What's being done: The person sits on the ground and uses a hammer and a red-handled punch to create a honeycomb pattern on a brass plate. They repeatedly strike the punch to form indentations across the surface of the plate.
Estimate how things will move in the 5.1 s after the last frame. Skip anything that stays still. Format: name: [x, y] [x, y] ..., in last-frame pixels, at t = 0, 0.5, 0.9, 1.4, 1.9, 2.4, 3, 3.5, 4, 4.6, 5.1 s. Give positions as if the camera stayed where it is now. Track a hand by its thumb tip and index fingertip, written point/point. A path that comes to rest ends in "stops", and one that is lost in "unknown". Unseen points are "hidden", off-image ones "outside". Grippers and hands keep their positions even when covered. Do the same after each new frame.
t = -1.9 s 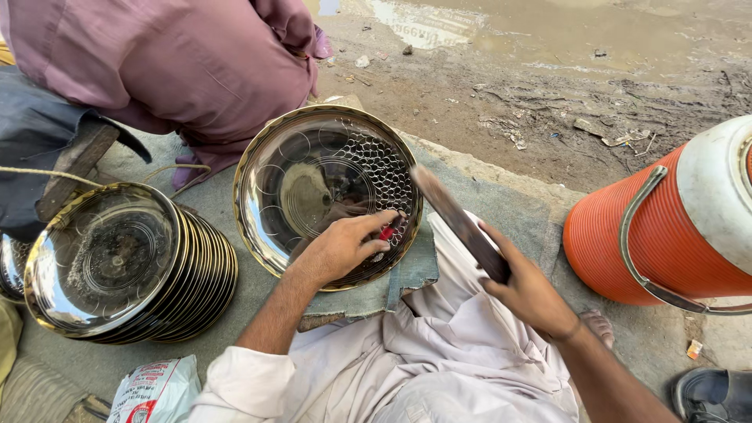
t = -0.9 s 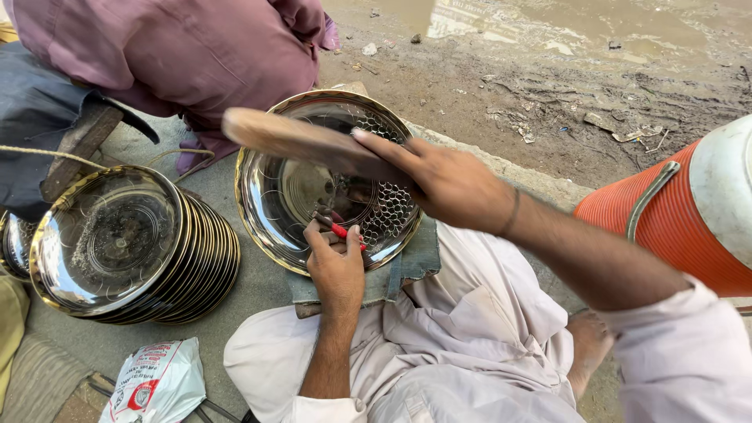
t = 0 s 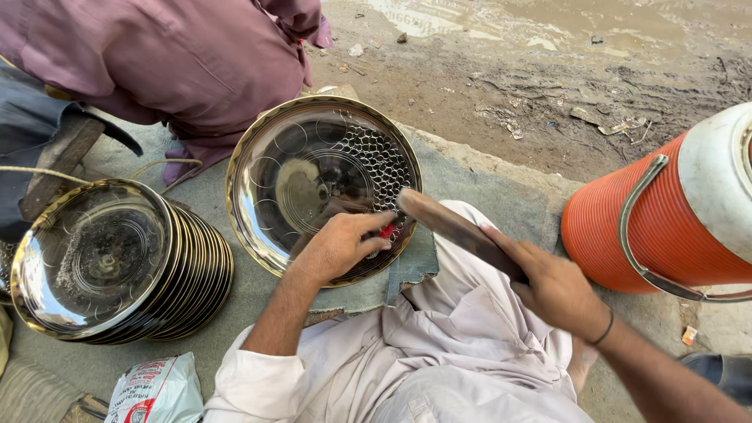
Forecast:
flat dark wooden mallet stick: [476, 241] [501, 259] [509, 256] [480, 214] [434, 150] [472, 180] [510, 248] [501, 228] [441, 154] [458, 161] [522, 237]
red-handled metal punch: [388, 230] [399, 230] [397, 238] [371, 222] [343, 230] [381, 218] [403, 228] [392, 222] [349, 222] [372, 215] [400, 228]
left hand: [389, 245]/[395, 213] [401, 242]/[412, 208] [395, 251]/[412, 224] [379, 235]/[368, 201] [361, 230]/[333, 218] [387, 234]/[376, 200] [404, 241]/[416, 208] [394, 237]/[399, 201] [366, 228]/[339, 210] [384, 229]/[369, 197] [396, 243]/[411, 213]
right hand: [509, 282]/[493, 220] [509, 308]/[525, 254] [510, 303]/[517, 251] [497, 241]/[463, 191] [416, 154]/[359, 146] [510, 225]/[467, 168] [511, 297]/[528, 238] [515, 265]/[500, 215] [464, 150]/[397, 140] [498, 192]/[446, 156] [519, 280]/[523, 231]

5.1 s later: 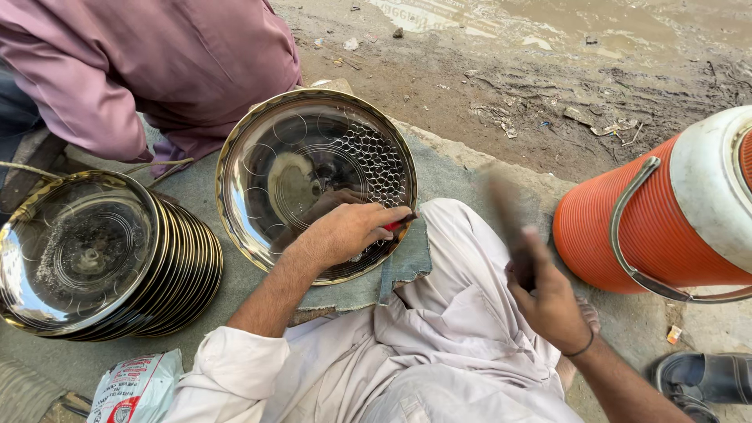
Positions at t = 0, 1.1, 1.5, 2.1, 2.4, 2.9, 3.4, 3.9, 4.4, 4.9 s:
flat dark wooden mallet stick: [515, 237] [360, 140] [471, 171] [504, 226] [471, 187] [352, 151] [409, 139] [504, 166] [494, 229] [488, 262]
red-handled metal punch: [394, 226] [338, 220] [353, 210] [386, 219] [361, 212] [328, 228] [333, 222] [351, 204] [377, 215] [378, 213]
left hand: [390, 240]/[405, 210] [355, 222]/[330, 207] [367, 216]/[345, 190] [385, 232]/[399, 201] [371, 219]/[359, 188] [344, 222]/[326, 224] [348, 218]/[328, 211] [364, 217]/[355, 188] [376, 230]/[387, 192] [381, 225]/[393, 193]
right hand: [510, 281]/[515, 232] [415, 141]/[326, 123] [500, 194]/[446, 144] [499, 268]/[510, 215] [488, 193]/[449, 157] [399, 142]/[327, 145] [401, 150]/[338, 139] [502, 211]/[499, 146] [505, 275]/[501, 219] [496, 306]/[505, 259]

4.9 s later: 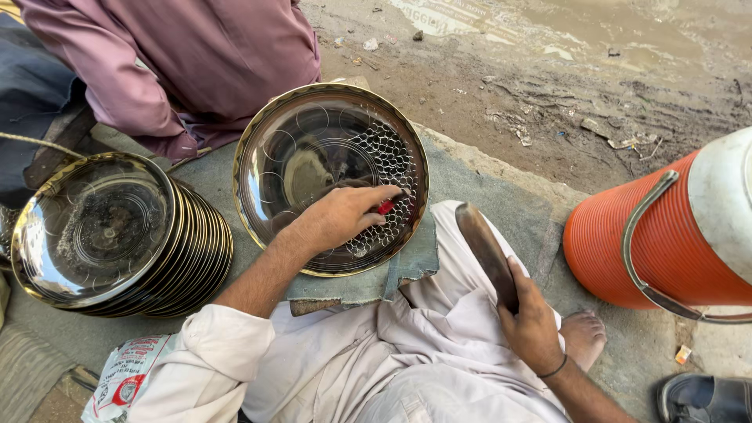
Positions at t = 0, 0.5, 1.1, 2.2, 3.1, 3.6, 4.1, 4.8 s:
flat dark wooden mallet stick: [493, 261] [507, 232] [411, 144] [409, 156] [466, 197] [463, 173] [381, 141] [481, 234]
red-handled metal punch: [385, 207] [388, 213] [344, 204] [347, 209] [369, 213] [343, 219] [349, 212] [356, 211]
left hand: [388, 219]/[401, 187] [383, 225]/[398, 198] [356, 213]/[335, 191] [361, 220]/[336, 189] [376, 231]/[366, 191] [359, 224]/[333, 202] [364, 221]/[339, 195] [365, 225]/[352, 196]
right hand: [500, 306]/[512, 258] [499, 275]/[503, 228] [453, 159]/[390, 133] [396, 215]/[403, 168] [474, 237]/[468, 184] [445, 219]/[453, 169] [412, 160]/[358, 117] [500, 275]/[487, 213]

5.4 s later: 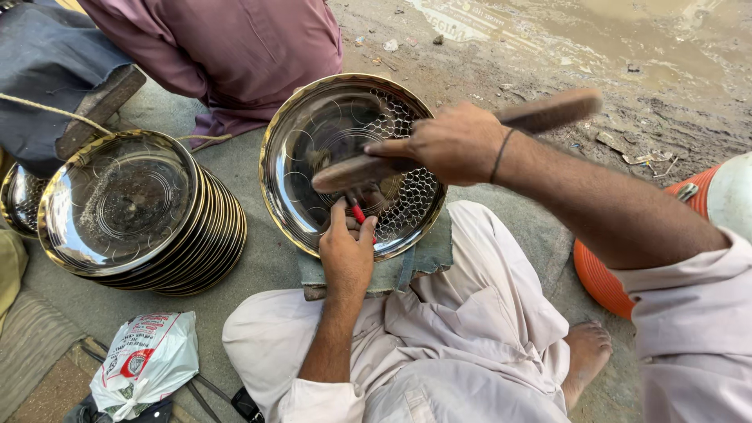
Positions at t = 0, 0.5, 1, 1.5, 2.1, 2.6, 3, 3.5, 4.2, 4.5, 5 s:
flat dark wooden mallet stick: [452, 140] [441, 119] [504, 204] [500, 162] [475, 148] [479, 130] [471, 127] [407, 119] [510, 178] [495, 244] [421, 211]
red-handled metal punch: [357, 211] [351, 216] [402, 216] [373, 207] [366, 206] [379, 202] [363, 210] [367, 207] [400, 204] [418, 226] [330, 193]
left hand: [372, 220]/[349, 202] [369, 218]/[345, 205] [406, 232]/[405, 199] [386, 223]/[368, 190] [381, 219]/[359, 190] [390, 218]/[372, 186] [380, 215]/[358, 202] [385, 214]/[363, 198] [408, 222]/[398, 187] [418, 241]/[428, 211] [344, 202]/[332, 178]
right hand: [407, 145]/[365, 130] [409, 134]/[350, 126] [506, 238]/[488, 185] [490, 194]/[502, 135] [470, 161]/[416, 126] [487, 165]/[459, 102] [441, 146]/[387, 134] [429, 134]/[371, 104] [507, 213]/[499, 167] [505, 272]/[506, 217] [425, 243]/[423, 187]

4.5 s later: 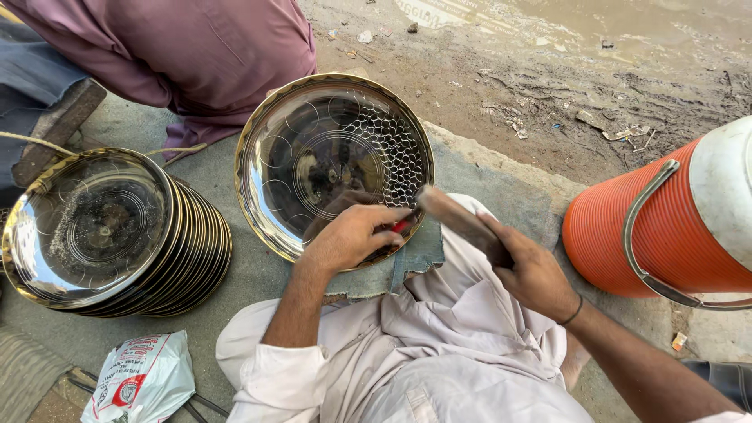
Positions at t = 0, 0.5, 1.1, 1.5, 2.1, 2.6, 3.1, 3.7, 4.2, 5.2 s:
flat dark wooden mallet stick: [482, 235] [404, 209] [398, 144] [409, 131] [395, 130] [372, 115] [405, 119] [410, 106] [367, 116] [419, 109]
red-handled metal punch: [401, 226] [308, 200] [331, 217] [324, 227] [337, 216] [329, 227] [343, 213] [333, 222] [334, 221] [339, 210]
left hand: [402, 241]/[410, 209] [323, 208]/[308, 184] [345, 231]/[326, 204] [341, 230]/[316, 219] [353, 230]/[337, 209] [348, 227]/[327, 226] [360, 226]/[345, 207] [353, 223]/[332, 227] [356, 222]/[334, 226] [361, 220]/[343, 217]
right hand: [494, 262]/[490, 207] [410, 241]/[403, 184] [421, 174]/[370, 117] [384, 134]/[324, 129] [394, 142]/[338, 117] [373, 131]/[294, 104] [404, 140]/[342, 110] [373, 133]/[331, 144] [365, 126]/[296, 113] [403, 120]/[345, 126]

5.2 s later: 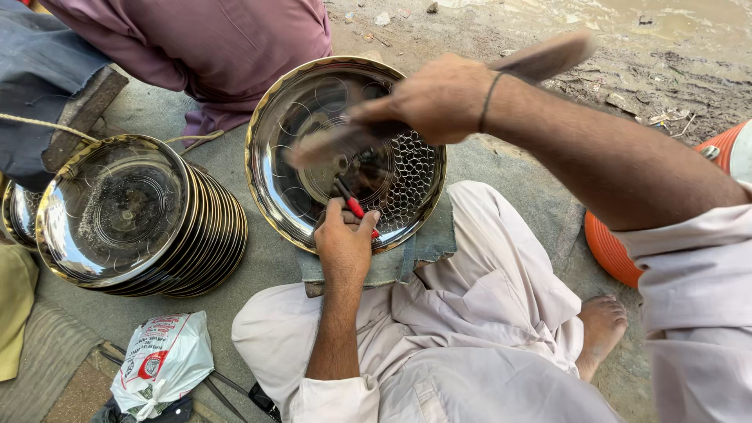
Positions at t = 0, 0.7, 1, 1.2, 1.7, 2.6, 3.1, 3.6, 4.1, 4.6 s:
flat dark wooden mallet stick: [437, 101] [398, 103] [458, 124] [506, 183] [512, 217] [388, 79] [462, 131] [466, 190] [565, 180] [529, 229]
red-handled metal punch: [354, 204] [353, 209] [378, 195] [402, 203] [380, 195] [366, 203] [393, 195] [336, 190] [335, 199] [386, 196]
gold-rimmed plate with honeycomb pattern: [345, 155] [345, 155] [345, 155] [345, 155] [345, 155] [345, 155] [345, 155] [341, 174] stops
left hand: [375, 214]/[357, 211] [376, 211]/[357, 212] [396, 212]/[383, 196] [409, 222]/[402, 192] [392, 210]/[384, 193] [385, 209]/[358, 189] [409, 215]/[389, 180] [353, 201]/[339, 173] [349, 207]/[328, 181] [383, 211]/[398, 178]
right hand: [420, 113]/[360, 119] [386, 120]/[318, 118] [479, 155]/[430, 110] [512, 213]/[489, 172] [511, 256]/[531, 195] [419, 117]/[348, 46] [482, 167]/[442, 111] [452, 223]/[475, 164] [461, 219]/[495, 155] [513, 245]/[511, 235]

